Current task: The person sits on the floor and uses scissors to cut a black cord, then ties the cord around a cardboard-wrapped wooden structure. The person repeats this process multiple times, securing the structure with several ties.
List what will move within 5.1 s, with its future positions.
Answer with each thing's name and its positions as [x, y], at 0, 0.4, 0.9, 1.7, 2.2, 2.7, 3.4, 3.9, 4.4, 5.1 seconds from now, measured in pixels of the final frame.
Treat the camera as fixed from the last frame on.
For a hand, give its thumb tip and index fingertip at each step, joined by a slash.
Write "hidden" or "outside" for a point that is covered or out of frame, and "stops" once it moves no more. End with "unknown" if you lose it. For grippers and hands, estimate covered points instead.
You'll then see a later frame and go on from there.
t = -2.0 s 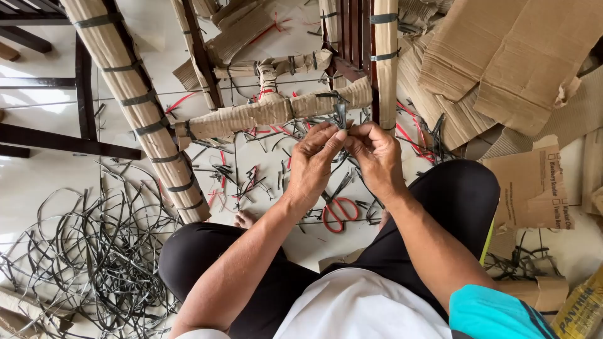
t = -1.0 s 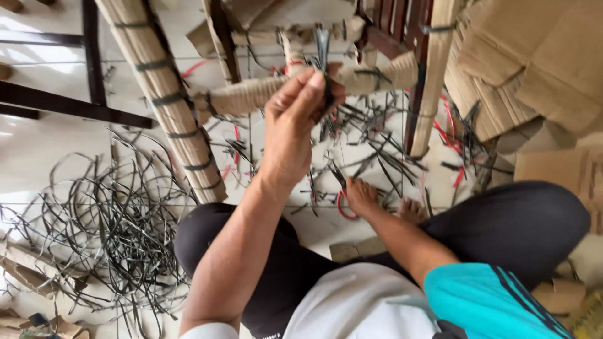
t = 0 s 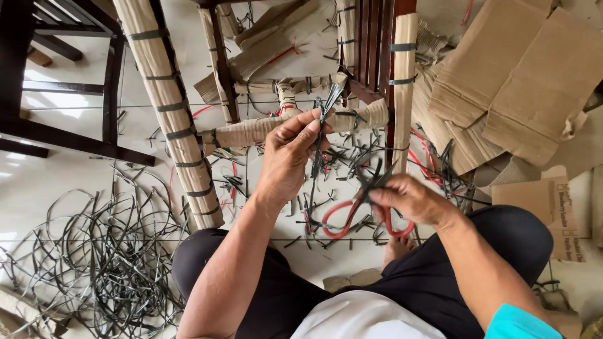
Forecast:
red-handled scissors: [367, 201] [361, 189] [357, 186] [360, 188] [361, 187] [360, 178] [356, 192] [358, 182] [364, 185] [368, 190]
small bunch of black cord: [320, 130] [330, 135] [332, 141] [335, 142] [337, 139] [339, 140] [337, 145] [338, 144] [350, 149] [347, 151]
left hand: [318, 121]/[324, 110] [330, 124]/[334, 117] [333, 127]/[337, 122] [334, 130]/[339, 126] [337, 131]/[343, 127] [337, 134]/[343, 130] [341, 136]/[342, 138] [340, 136]/[342, 136] [348, 149]/[354, 148] [346, 139]/[347, 139]
right hand: [374, 196]/[370, 213] [360, 173]/[357, 197] [355, 171]/[359, 193] [357, 171]/[364, 194] [357, 172]/[370, 195] [355, 167]/[365, 201] [358, 175]/[359, 196] [353, 170]/[353, 178] [355, 159]/[352, 183] [352, 166]/[353, 190]

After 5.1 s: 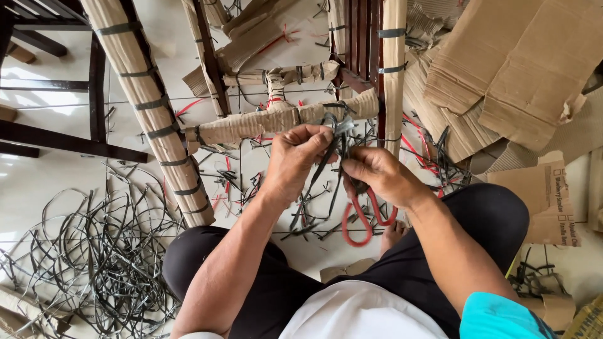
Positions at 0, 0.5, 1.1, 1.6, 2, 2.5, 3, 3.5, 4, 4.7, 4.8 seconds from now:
red-handled scissors: [356, 187] [367, 189] [363, 185] [363, 186] [364, 176] [372, 193] [372, 197] [366, 196] [361, 186] [375, 192] [376, 195]
small bunch of black cord: [335, 146] [340, 144] [342, 144] [344, 145] [343, 142] [342, 144] [344, 155] [344, 154] [341, 137] [338, 131] [338, 129]
left hand: [334, 133]/[336, 134] [333, 131]/[333, 132] [337, 138]/[338, 138] [334, 141]/[338, 141] [338, 142]/[340, 143] [342, 146]/[344, 147] [342, 149]/[345, 149] [339, 147]/[341, 147] [337, 134]/[336, 134] [330, 131]/[302, 103] [332, 131]/[308, 107]
right hand: [341, 162]/[343, 186] [344, 165]/[355, 180] [339, 159]/[353, 175] [340, 161]/[352, 176] [343, 155]/[348, 167] [342, 142]/[349, 171] [349, 139]/[351, 172] [349, 139]/[347, 171] [346, 155]/[341, 169] [353, 164]/[353, 164] [356, 160]/[354, 155]

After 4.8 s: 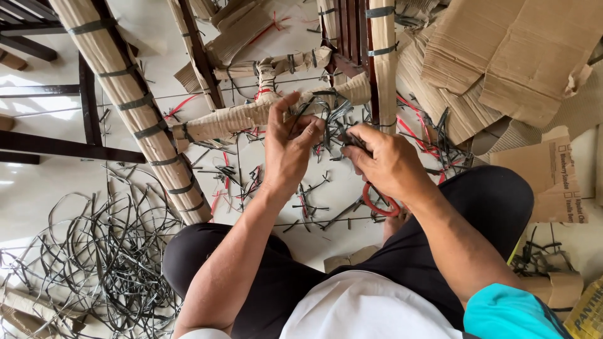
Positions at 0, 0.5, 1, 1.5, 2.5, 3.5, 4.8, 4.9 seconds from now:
red-handled scissors: [370, 184] [376, 179] [360, 178] [355, 184] [350, 131] [340, 173] stops
left hand: [322, 119]/[297, 96] [317, 120]/[301, 101] [320, 122]/[305, 104] [325, 123]/[304, 101] [312, 122]/[298, 113] [312, 119]/[286, 100] [319, 121]/[320, 108] [320, 122]/[321, 111]
right hand: [349, 149]/[346, 143] [360, 136]/[348, 130] [352, 133]/[336, 151] [350, 134]/[338, 149] [364, 107]/[353, 96] [320, 146]/[319, 154] [321, 140]/[315, 150] [321, 140]/[316, 151]

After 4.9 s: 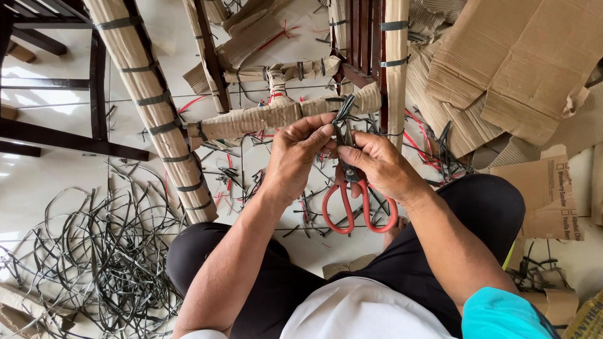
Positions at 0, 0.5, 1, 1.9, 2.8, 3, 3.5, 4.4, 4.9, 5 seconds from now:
red-handled scissors: [352, 178] [351, 179] [352, 179] [356, 178] [369, 151] [369, 152] [366, 157] [367, 156] [361, 161] [360, 161]
small bunch of black cord: [339, 118] [338, 117] [338, 118] [338, 120] [345, 126] [349, 125] [348, 127] [348, 129] [340, 126] [336, 126]
left hand: [332, 127]/[333, 116] [329, 126]/[328, 118] [331, 127]/[330, 117] [329, 130]/[299, 87] [338, 135]/[320, 106] [356, 141]/[347, 129] [348, 136]/[345, 131] [342, 134]/[344, 134] [335, 128]/[337, 128] [328, 123]/[332, 124]
right hand: [335, 143]/[328, 154] [334, 146]/[328, 156] [338, 145]/[332, 162] [343, 151]/[337, 164] [360, 125]/[353, 129] [356, 127]/[355, 136] [357, 128]/[357, 141] [359, 132]/[356, 138] [350, 135]/[349, 145] [349, 139]/[347, 147]

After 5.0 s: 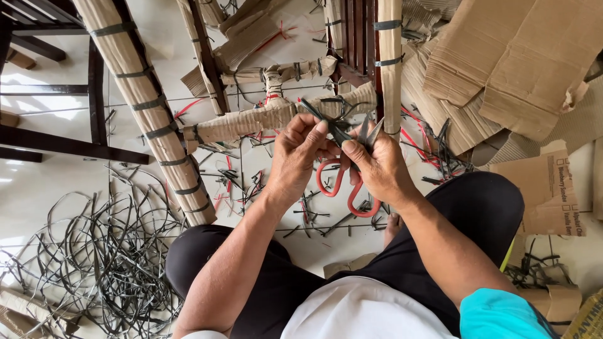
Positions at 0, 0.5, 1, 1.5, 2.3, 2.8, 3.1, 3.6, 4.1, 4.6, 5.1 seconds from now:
red-handled scissors: [356, 162] [350, 171] [352, 174] [348, 172] [349, 166] [339, 160] [318, 148] [326, 148] [344, 136] [345, 155] [329, 160]
small bunch of black cord: [332, 127] [330, 124] [334, 120] [325, 122] [339, 128] [328, 131] [301, 121] [289, 111] [274, 116] [275, 99] [284, 101]
left hand: [324, 124]/[328, 126] [327, 125]/[327, 120] [332, 126]/[334, 119] [315, 118]/[324, 112] [344, 134]/[346, 144] [330, 127]/[331, 139] [300, 105]/[303, 116] [292, 103]/[293, 107] [279, 100]/[282, 118] [268, 93]/[272, 116] [275, 100]/[282, 117]
right hand: [345, 140]/[344, 148] [339, 152]/[338, 164] [338, 152]/[339, 164] [338, 151]/[325, 161] [348, 141]/[336, 144] [345, 136]/[333, 150] [337, 159]/[316, 155] [322, 180]/[310, 148] [342, 171]/[330, 136] [377, 169]/[325, 158] [356, 170]/[322, 170]

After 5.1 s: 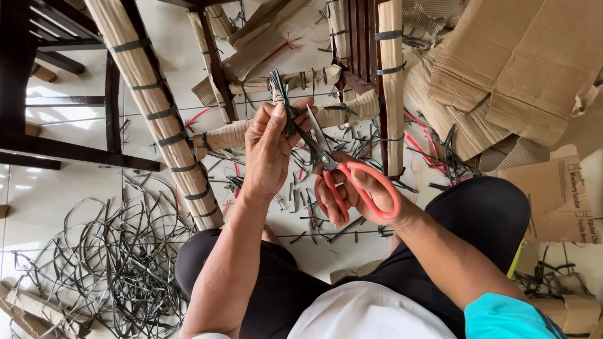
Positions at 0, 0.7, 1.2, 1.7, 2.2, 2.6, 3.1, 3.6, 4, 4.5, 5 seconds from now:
red-handled scissors: [331, 165] [333, 150] [336, 152] [344, 145] [327, 187] [335, 219] [343, 220] [336, 227] stops
small bunch of black cord: [286, 108] [316, 118] [319, 121] [307, 122] [289, 119] [280, 119] [261, 125] [264, 127] [274, 133] [291, 130] [284, 133]
left hand: [278, 108]/[285, 123] [314, 127]/[311, 147] [318, 122]/[321, 142] [293, 113]/[302, 129] [252, 99]/[251, 92] [243, 95]/[238, 91] [239, 95]/[236, 91] [239, 100]/[239, 98] [261, 106]/[260, 105] [264, 105]/[265, 110] [241, 98]/[248, 107]
right hand: [357, 175]/[325, 175] [355, 156]/[322, 170] [357, 150]/[328, 172] [361, 156]/[329, 153] [334, 203]/[325, 201] [336, 226]/[339, 218] [347, 227]/[346, 216] [321, 189]/[314, 194] [288, 163]/[285, 165] [311, 149]/[313, 161] [326, 156]/[320, 165]

